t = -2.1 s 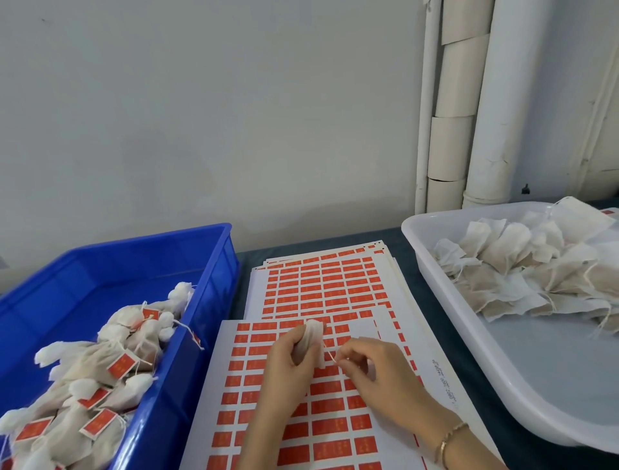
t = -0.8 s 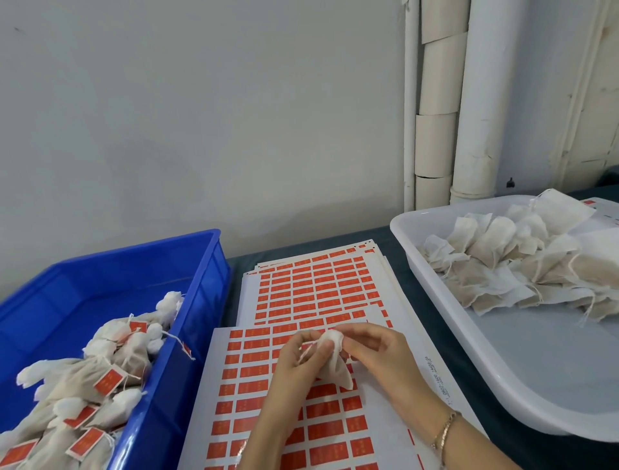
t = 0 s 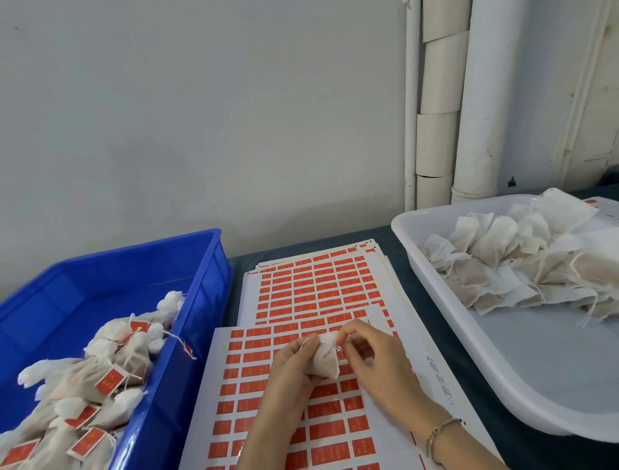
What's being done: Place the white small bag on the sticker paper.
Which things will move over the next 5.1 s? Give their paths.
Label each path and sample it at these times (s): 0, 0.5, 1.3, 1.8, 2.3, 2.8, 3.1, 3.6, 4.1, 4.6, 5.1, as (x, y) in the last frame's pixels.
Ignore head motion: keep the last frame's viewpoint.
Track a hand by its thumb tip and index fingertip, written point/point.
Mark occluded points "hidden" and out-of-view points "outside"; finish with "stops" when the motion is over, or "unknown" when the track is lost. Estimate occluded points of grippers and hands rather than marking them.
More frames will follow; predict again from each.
small white drawstring bag: (325, 357) (326, 358) (328, 361) (330, 360) (336, 361) (331, 363) (325, 345) (317, 352) (318, 352) (313, 349) (307, 354)
left hand: (321, 336)/(325, 338) (322, 333)/(328, 334) (330, 342)/(330, 340) (330, 337)/(337, 332) (334, 339)/(348, 343) (327, 336)/(336, 331) (338, 336)/(341, 330) (335, 338)/(338, 354) (341, 337)/(341, 353) (334, 332)/(336, 346) (312, 326)/(318, 338)
right hand: (336, 345)/(335, 344) (336, 351)/(330, 344) (332, 359)/(330, 343) (333, 355)/(331, 338) (333, 352)/(335, 336) (324, 351)/(326, 342) (332, 345)/(329, 349) (344, 338)/(349, 356) (357, 326)/(342, 338) (364, 324)/(371, 331) (379, 318)/(382, 304)

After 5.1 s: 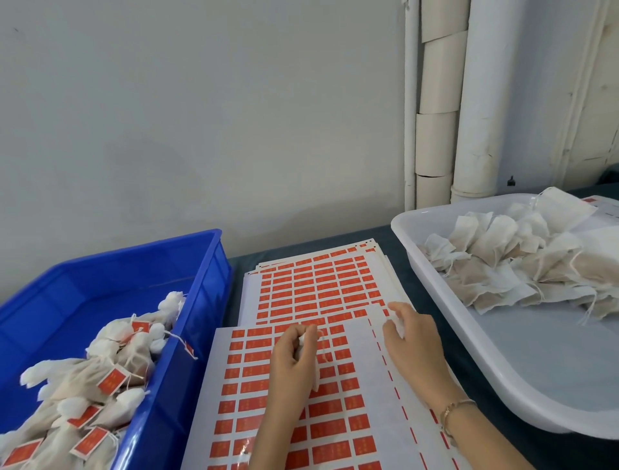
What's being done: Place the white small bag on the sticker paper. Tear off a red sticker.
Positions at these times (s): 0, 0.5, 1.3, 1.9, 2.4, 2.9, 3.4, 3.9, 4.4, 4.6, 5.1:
small white drawstring bag: (308, 354) (316, 358) (343, 330) (340, 334) (340, 333) (333, 329) (314, 327) (308, 327) (327, 335) stops
red sticker: (360, 313) (360, 313) (357, 314) (352, 319) (358, 317) (356, 315) (334, 322) (323, 323) (359, 327) (358, 332) (373, 326)
sheet of red stickers: (309, 406) (311, 404) (307, 415) (308, 433) (306, 434) (305, 433) (304, 431) (306, 426) stops
left hand: (312, 325)/(318, 338) (323, 329)/(325, 331) (356, 313)/(358, 307) (369, 315)/(354, 298) (363, 315)/(357, 305) (355, 311)/(352, 307) (331, 302)/(332, 309) (330, 301)/(330, 311) (355, 309)/(353, 317) (340, 299)/(351, 309) (348, 315)/(351, 322)
right hand: (379, 317)/(382, 303) (368, 321)/(379, 296) (371, 323)/(368, 317) (374, 311)/(371, 307) (370, 310)/(364, 308) (370, 310)/(364, 310) (379, 310)/(374, 317) (378, 310)/(388, 289) (371, 310)/(374, 297) (362, 318)/(357, 317) (373, 306)/(358, 310)

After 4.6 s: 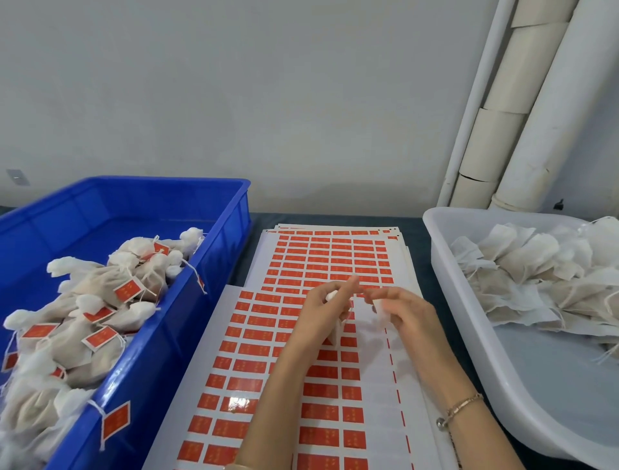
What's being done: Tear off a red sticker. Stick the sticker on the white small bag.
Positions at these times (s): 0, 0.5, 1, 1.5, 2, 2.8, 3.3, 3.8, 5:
small white drawstring bag: (333, 310) (333, 308) (332, 305) (337, 306) (339, 306) (335, 303) (325, 299) (328, 299) (334, 303)
red sticker: (375, 304) (392, 302) (396, 299) (379, 306) (376, 305) (375, 299) (361, 289) (362, 290) (368, 293)
left hand: (357, 273)/(364, 286) (360, 290)/(362, 298) (372, 300)/(369, 303) (379, 302)/(377, 302) (375, 298)/(373, 299) (371, 293)/(369, 297) (357, 281)/(356, 287) (357, 283)/(357, 286) (363, 287)/(363, 289)
right hand: (373, 298)/(368, 295) (388, 288)/(370, 289) (397, 287)/(385, 285) (380, 295)/(382, 293) (379, 296)/(380, 295) (382, 289)/(381, 281) (365, 304)/(370, 289) (366, 305)/(367, 296) (374, 299)/(375, 294)

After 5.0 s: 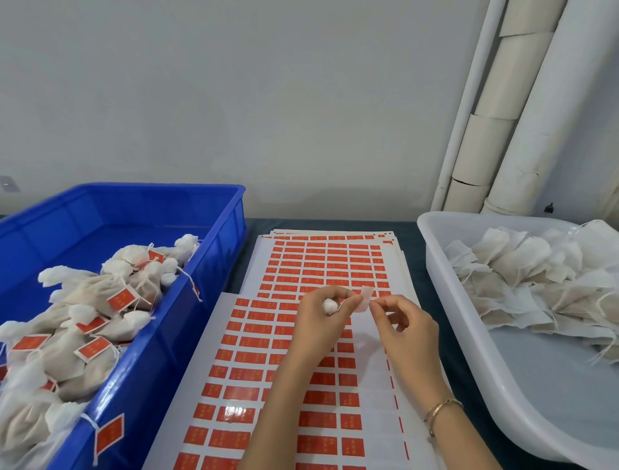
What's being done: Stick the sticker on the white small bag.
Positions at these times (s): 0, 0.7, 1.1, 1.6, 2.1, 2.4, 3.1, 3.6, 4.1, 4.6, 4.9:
small white drawstring bag: (331, 308) (331, 309) (327, 309) (322, 308) (320, 307) (329, 311) (336, 316) (344, 310) (323, 314) (141, 205) (162, 221)
red sticker: (365, 298) (375, 302) (364, 307) (359, 302) (354, 304) (361, 309) (368, 311) (369, 312) hidden hidden hidden
left hand: (359, 293)/(360, 294) (369, 299)/(370, 298) (359, 294)/(359, 302) (352, 289)/(351, 299) (349, 286)/(349, 296) (359, 293)/(363, 305) (366, 301)/(367, 306) (355, 306)/(349, 296) (316, 306)/(319, 286) (130, 203)/(152, 197) (149, 217)/(176, 213)
right hand: (370, 304)/(371, 299) (376, 300)/(376, 295) (373, 305)/(372, 295) (364, 312)/(365, 296) (351, 318)/(356, 300) (365, 306)/(368, 291) (368, 308)/(370, 302) (371, 306)/(370, 297) (316, 338)/(313, 330) (136, 202)/(153, 211) (167, 204)/(164, 206)

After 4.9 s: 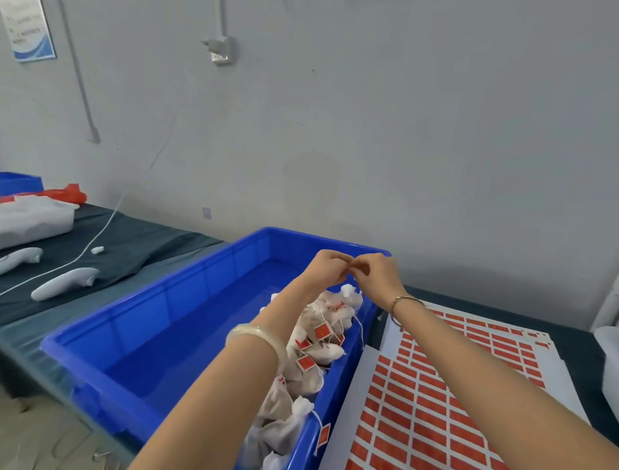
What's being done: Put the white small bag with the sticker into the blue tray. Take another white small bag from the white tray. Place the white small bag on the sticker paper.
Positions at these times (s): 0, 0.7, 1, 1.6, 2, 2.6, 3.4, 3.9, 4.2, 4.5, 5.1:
small white drawstring bag: (348, 276) (327, 300) stops
sheet of red stickers: (435, 426) (435, 426) outside (467, 457) (481, 422) (475, 417) stops
small white drawstring bag: hidden hidden hidden hidden hidden hidden outside outside outside (490, 468) outside
left hand: (341, 271)/(358, 272) outside outside outside/(506, 462) outside/(498, 418) (609, 435)/(594, 391) outside outside (592, 373)/(595, 357) (513, 405)/(522, 436) (514, 456)/(509, 457)
right hand: (351, 263)/(346, 264) (495, 445)/(494, 428) outside/(502, 463) (533, 460)/(537, 414) outside outside outside outside outside (516, 436)/(509, 415) (516, 468)/(514, 448)

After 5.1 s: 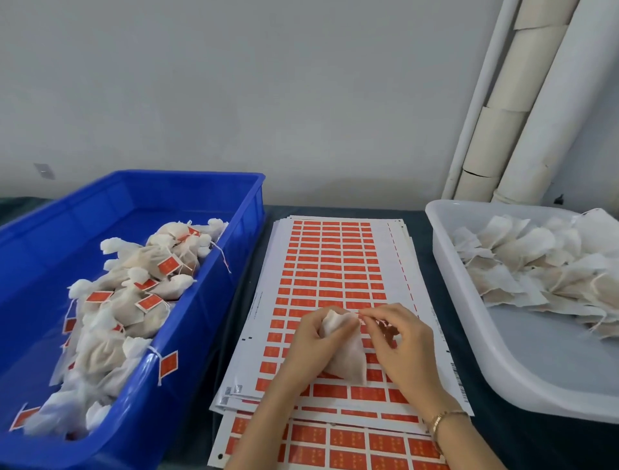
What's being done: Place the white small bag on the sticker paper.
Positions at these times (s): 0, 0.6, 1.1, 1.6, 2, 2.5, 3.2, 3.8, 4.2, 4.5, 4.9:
small white drawstring bag: (345, 347) (339, 345) (340, 346) (344, 350) (348, 348) (357, 338) (328, 307) (352, 312) (346, 323) (351, 326) (348, 329)
left hand: (357, 317)/(355, 319) (353, 319)/(358, 328) (352, 323)/(356, 330) (358, 323)/(361, 335) (359, 318)/(362, 334) (349, 314)/(362, 324) (324, 295)/(340, 293) (351, 325)/(359, 311) (344, 307)/(355, 308) (351, 311)/(362, 314) (344, 310)/(348, 313)
right hand: (361, 326)/(358, 311) (357, 334)/(352, 323) (365, 326)/(367, 323) (375, 318)/(379, 315) (380, 310)/(385, 311) (419, 296)/(419, 292) (367, 321)/(369, 320) (350, 333)/(350, 329) (358, 315)/(361, 300) (358, 319)/(360, 307) (359, 316)/(365, 304)

